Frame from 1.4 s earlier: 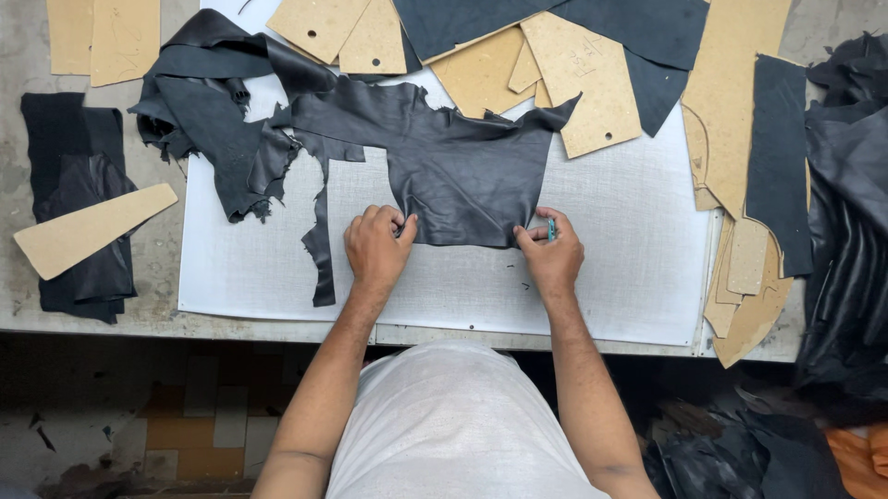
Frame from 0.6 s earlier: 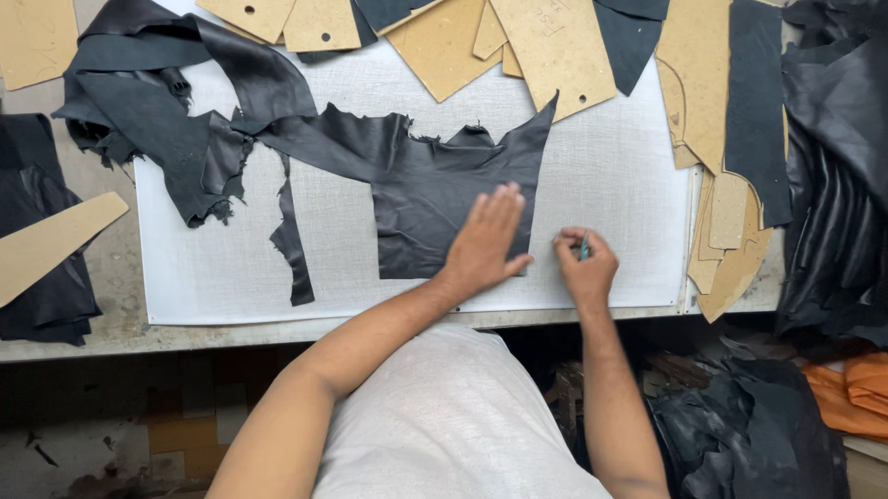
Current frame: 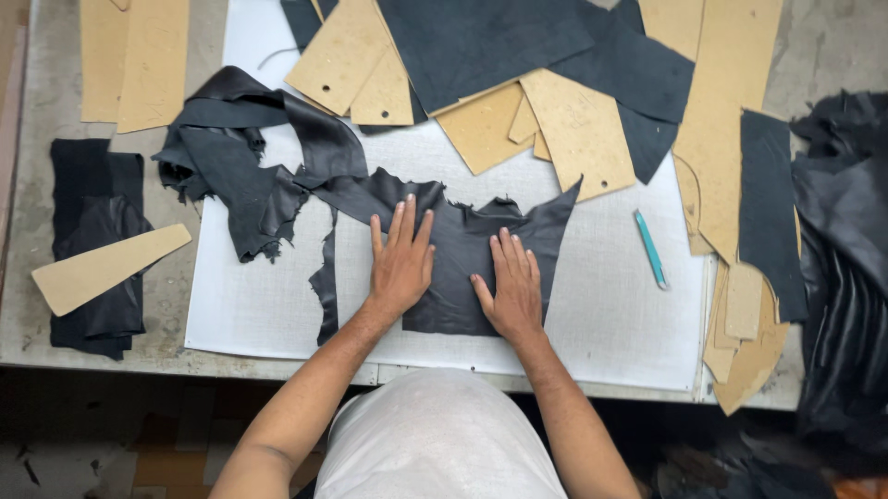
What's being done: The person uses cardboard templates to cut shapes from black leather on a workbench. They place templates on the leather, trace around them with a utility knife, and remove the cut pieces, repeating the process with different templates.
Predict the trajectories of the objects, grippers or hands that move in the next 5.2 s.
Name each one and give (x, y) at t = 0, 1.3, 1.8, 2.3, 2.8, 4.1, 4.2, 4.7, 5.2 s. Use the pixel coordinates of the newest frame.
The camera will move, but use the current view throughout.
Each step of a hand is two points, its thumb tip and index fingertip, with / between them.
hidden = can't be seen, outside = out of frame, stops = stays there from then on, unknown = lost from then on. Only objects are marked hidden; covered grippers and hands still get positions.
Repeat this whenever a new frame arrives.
teal utility knife: (649, 249) (649, 249) (649, 249) (649, 249) (649, 249) (648, 244) (648, 250) (672, 268) (672, 270)
wide dark leather panel with cardboard template: (604, 94) (604, 94) (604, 94) (604, 94) (604, 94) (604, 94) (604, 94) (680, 79) (600, 83)
left hand: (437, 248)/(428, 203) (383, 108)/(376, 143) (503, 217)/(492, 206) (501, 294)/(521, 269) (386, 201)/(374, 172) (538, 328)/(546, 305) (550, 249)/(555, 227) (585, 73)/(539, 21) (473, 111)/(467, 45)
right hand: (473, 278)/(495, 237) (477, 267)/(499, 237) (478, 288)/(492, 252) (507, 257)/(543, 218) (433, 290)/(454, 248) (660, 271)/(658, 257) (660, 272)/(659, 256) (667, 278)/(669, 269) (669, 284)/(665, 272)

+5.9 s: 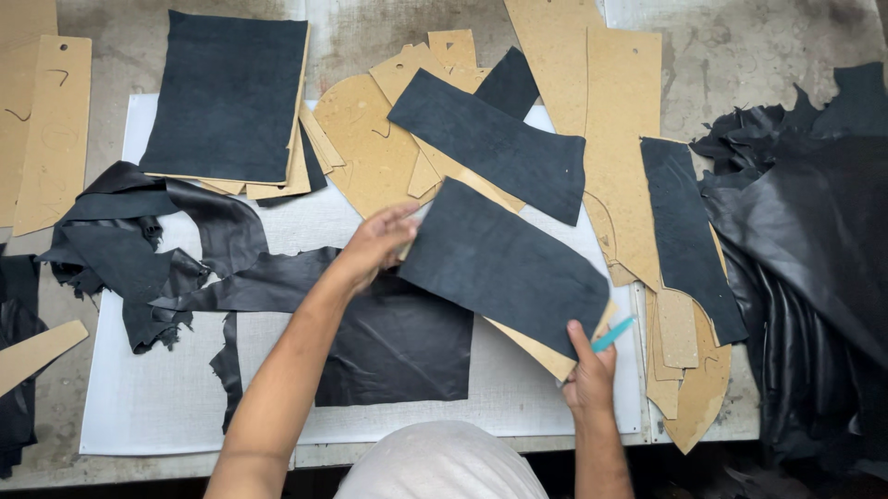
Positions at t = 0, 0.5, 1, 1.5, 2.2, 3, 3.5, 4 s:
teal utility knife: (610, 335) (669, 403) (609, 298) (665, 291) (578, 219) (564, 227) (559, 231) (565, 253)
wide dark leather panel with cardboard template: (506, 270) (598, 306) (564, 184) (629, 186) (546, 127) (536, 141) (521, 148) (509, 122)
narrow dark leather panel with cardboard template: (484, 146) (479, 133) (462, 122) (567, 168) (503, 107) (495, 107) (477, 118) (474, 97)
square cardboard template with hole: hidden hidden hidden (447, 97) (450, 108) (454, 98) (360, 102) (498, 208)
left hand: (415, 230)/(414, 205) (432, 82)/(407, 88) (427, 76)/(436, 79) (450, 168)/(409, 143) (455, 121)/(441, 122) (450, 83)/(440, 83) (269, 79)/(258, 59) (419, 96)/(407, 76)
right hand: (570, 325)/(575, 306) (636, 375)/(652, 363) (598, 272)/(598, 258) (644, 260)/(650, 258) (561, 190)/(569, 189) (546, 211)/(553, 213) (533, 229)/(540, 252) (542, 244)/(547, 233)

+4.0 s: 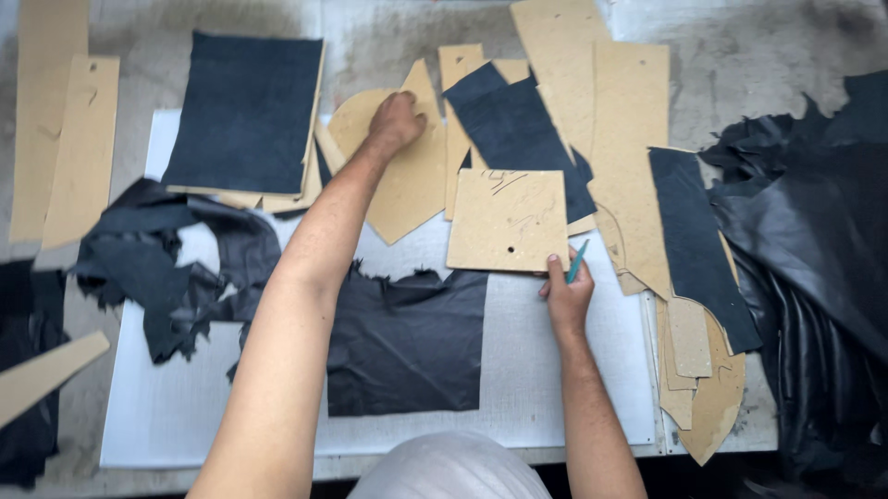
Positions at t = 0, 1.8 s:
teal utility knife: (576, 263) (594, 265)
square cardboard template with hole: (508, 219) (528, 209)
right hand: (552, 255)/(558, 243) (570, 252)/(583, 236)

